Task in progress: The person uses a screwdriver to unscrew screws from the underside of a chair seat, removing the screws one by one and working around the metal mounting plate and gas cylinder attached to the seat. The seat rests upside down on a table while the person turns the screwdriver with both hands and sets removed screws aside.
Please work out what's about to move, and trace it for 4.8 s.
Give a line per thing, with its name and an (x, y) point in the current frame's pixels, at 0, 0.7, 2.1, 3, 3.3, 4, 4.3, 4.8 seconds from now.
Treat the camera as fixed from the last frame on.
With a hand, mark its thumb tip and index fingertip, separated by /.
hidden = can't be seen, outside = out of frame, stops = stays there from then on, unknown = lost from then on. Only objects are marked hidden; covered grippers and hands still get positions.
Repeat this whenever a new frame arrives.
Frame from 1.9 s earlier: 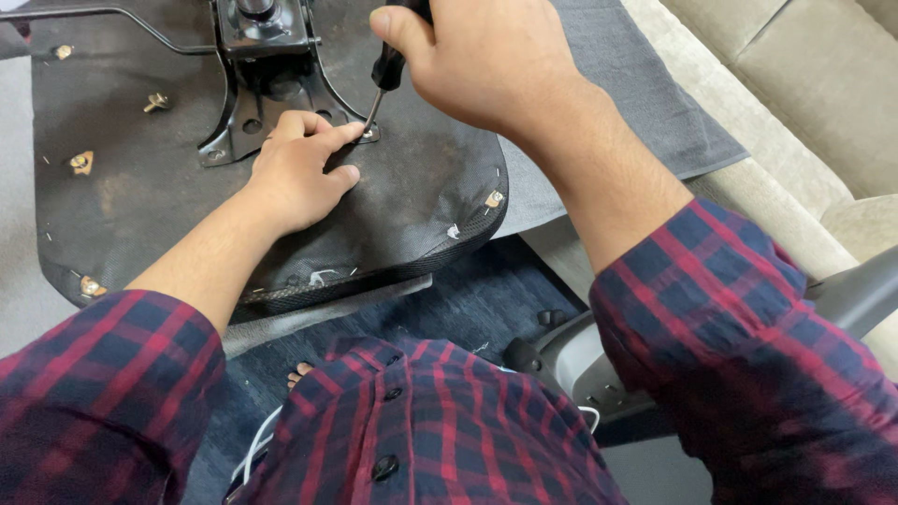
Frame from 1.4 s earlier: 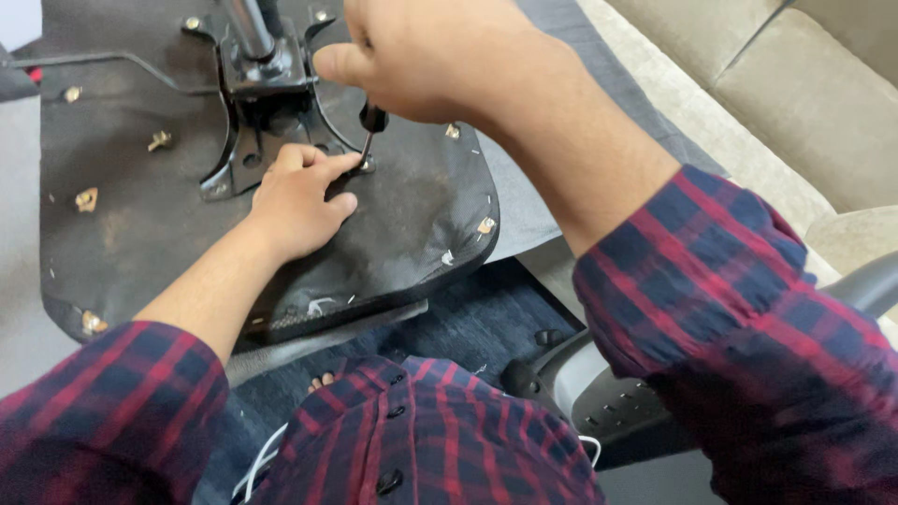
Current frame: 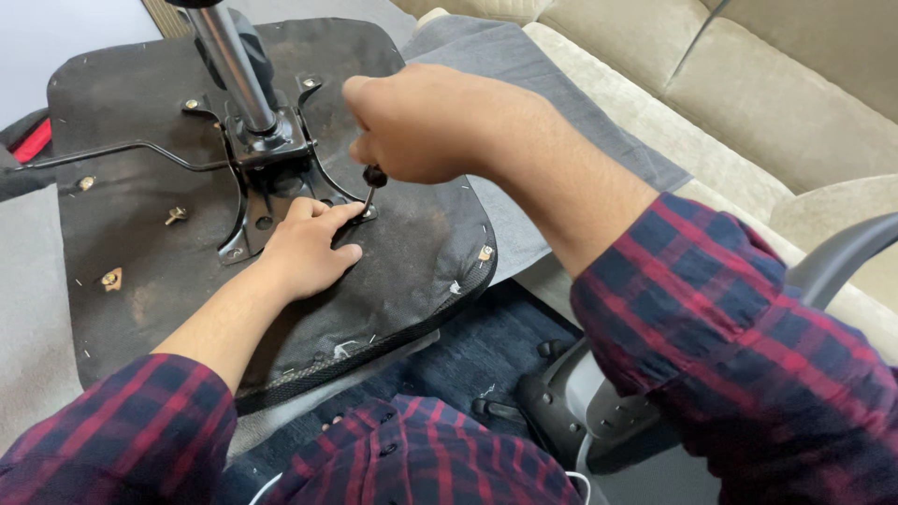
black-handled screwdriver: (375, 173) hidden (330, 128) (371, 128) (366, 135) (355, 137) stops
right hand: (362, 150)/(380, 121) (316, 139)/(335, 115) (314, 140)/(311, 122) (350, 134)/(344, 84) (351, 131)/(340, 95) (320, 155)/(323, 101) (338, 132)/(320, 101) (348, 127)/(335, 102)

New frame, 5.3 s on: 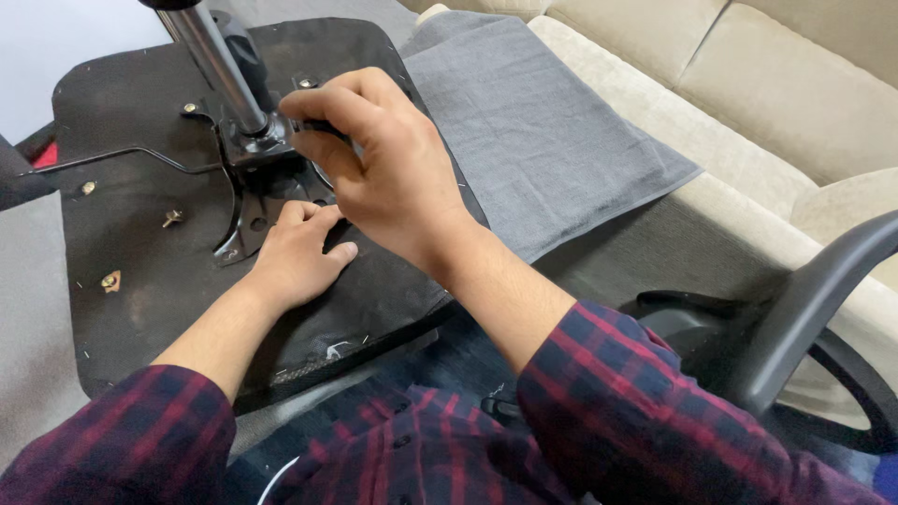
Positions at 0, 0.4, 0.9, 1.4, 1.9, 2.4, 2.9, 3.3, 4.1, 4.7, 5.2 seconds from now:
black-handled screwdriver: (326, 136) (335, 140) (326, 149) (332, 155) (329, 141) (331, 138) (322, 135) (317, 148) (331, 142) (333, 135) (333, 128)
left hand: (351, 249)/(347, 209) (351, 251)/(344, 207) (351, 251)/(335, 221) (351, 247)/(334, 217) (351, 252)/(348, 210) (350, 252)/(344, 210) (348, 166)/(329, 132) (343, 161)/(314, 120) (343, 183)/(330, 157) (339, 184)/(329, 170) (325, 164)/(329, 149)
right hand: (299, 137)/(287, 103) (302, 150)/(301, 107) (289, 183)/(300, 124) (293, 166)/(289, 123) (304, 157)/(300, 111) (306, 159)/(303, 106) (319, 130)/(304, 91) (316, 130)/(290, 104) (297, 143)/(301, 111) (306, 141)/(307, 102) (305, 132)/(306, 79)

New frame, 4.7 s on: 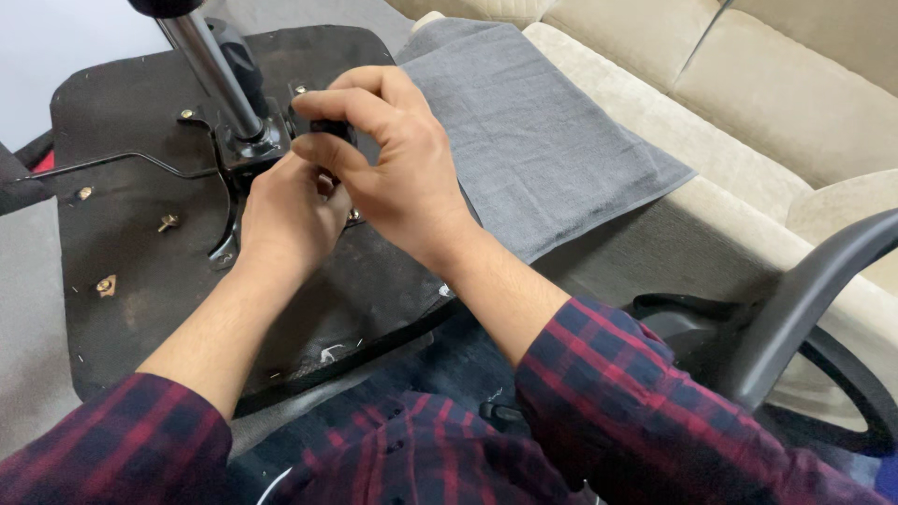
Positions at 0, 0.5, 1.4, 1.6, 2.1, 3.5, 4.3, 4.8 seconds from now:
black-handled screwdriver: (333, 140) (332, 133) (320, 134) (322, 134) (308, 142) (321, 138) (335, 143) (344, 141)
left hand: (338, 189)/(328, 174) (324, 169)/(329, 154) (334, 172)/(332, 150) (337, 190)/(323, 175) (319, 177)/(318, 154) (335, 182)/(329, 158) (332, 190)/(328, 159) (335, 186)/(340, 150)
right hand: (305, 146)/(307, 107) (305, 137)/(306, 85) (316, 120)/(306, 83) (292, 138)/(304, 87) (301, 125)/(294, 90) (308, 120)/(294, 87) (305, 136)/(304, 107) (301, 136)/(317, 106)

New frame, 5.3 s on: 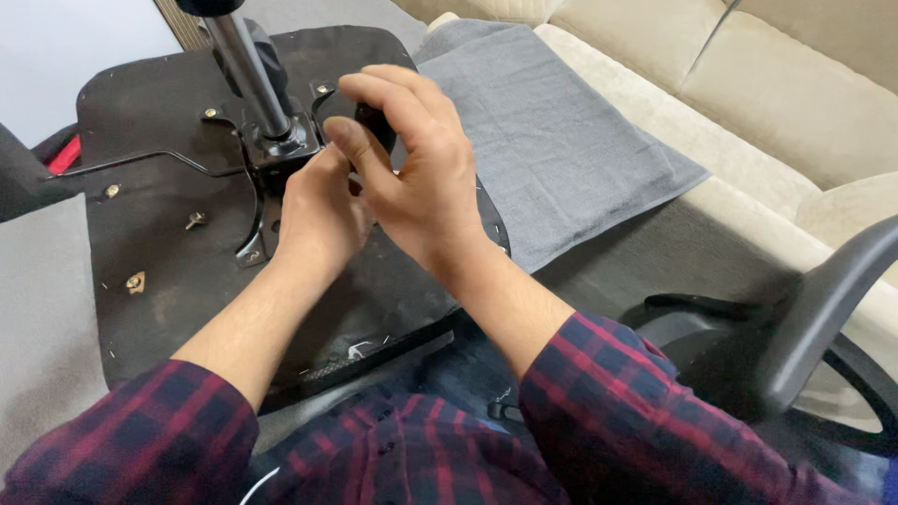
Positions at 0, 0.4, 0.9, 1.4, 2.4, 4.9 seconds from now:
black-handled screwdriver: (373, 130) (372, 136) (368, 143) (355, 149) (355, 141) (338, 127)
left hand: (369, 185)/(368, 159) (372, 174)/(360, 163) (372, 178)/(364, 163) (379, 179)/(358, 163) (377, 184)/(356, 161) (31, 91)/outside
right hand: (341, 130)/(354, 88) (378, 134)/(372, 89) (357, 143)/(343, 112) outside/(311, 1) (338, 152)/(345, 102) (323, 141)/(312, 87)

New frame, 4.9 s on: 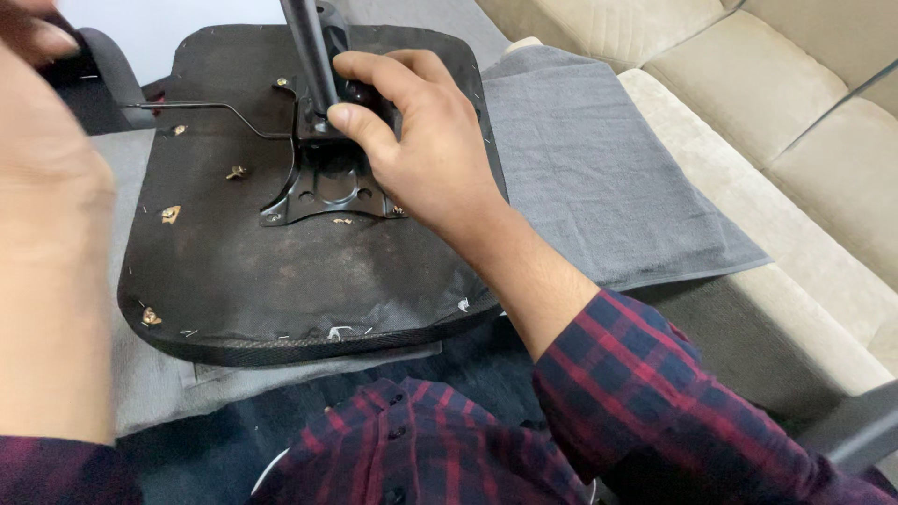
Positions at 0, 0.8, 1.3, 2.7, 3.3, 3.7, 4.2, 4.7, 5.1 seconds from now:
black-handled screwdriver: (362, 101) (396, 122) (388, 115) (383, 94) (385, 95) (388, 87) (383, 78) (357, 74) (374, 81)
left hand: (94, 13)/outside (410, 153)/(387, 117) (402, 185)/(394, 154) (395, 247)/(400, 193) (391, 256)/(395, 186) (400, 261)/(404, 191) (398, 254)/(401, 201) (404, 259)/(403, 200) (403, 261)/(402, 205)
right hand: (344, 110)/(345, 58) (385, 107)/(381, 76) (377, 115)/(369, 75) (362, 106)/(362, 56) (363, 97)/(368, 61) (369, 82)/(362, 50) (366, 81)/(365, 29) (353, 81)/(342, 44) (354, 81)/(351, 45)

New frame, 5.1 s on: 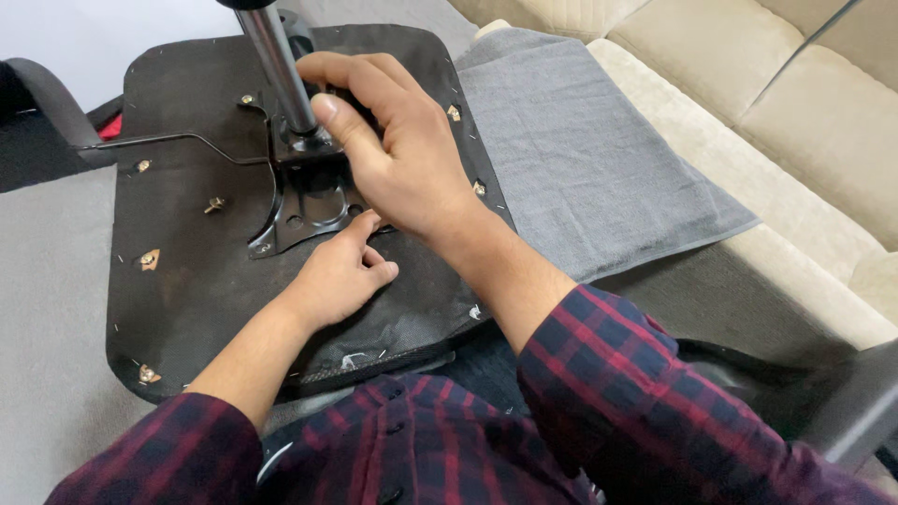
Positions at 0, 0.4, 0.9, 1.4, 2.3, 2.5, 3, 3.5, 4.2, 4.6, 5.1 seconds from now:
black-handled screwdriver: (341, 101) (348, 103) (356, 110) (367, 150) (360, 116) (363, 109) (365, 114) (364, 112) (361, 110) (332, 123) (325, 132)
left hand: (392, 271)/(384, 215) (392, 272)/(387, 210) (379, 268)/(371, 204) (371, 275)/(361, 209) (378, 272)/(368, 207) (380, 273)/(371, 209) (383, 271)/(372, 207) (382, 269)/(372, 207) (379, 266)/(375, 207) (381, 264)/(376, 220) (377, 260)/(373, 217)
right hand: (321, 104)/(313, 68) (322, 115)/(324, 57) (331, 109)/(320, 77) (342, 114)/(330, 90) (324, 111)/(337, 76) (341, 105)/(335, 78) (340, 107)/(328, 88) (335, 134)/(310, 105) (339, 114)/(334, 75) (317, 133)/(302, 92) (311, 145)/(291, 97)

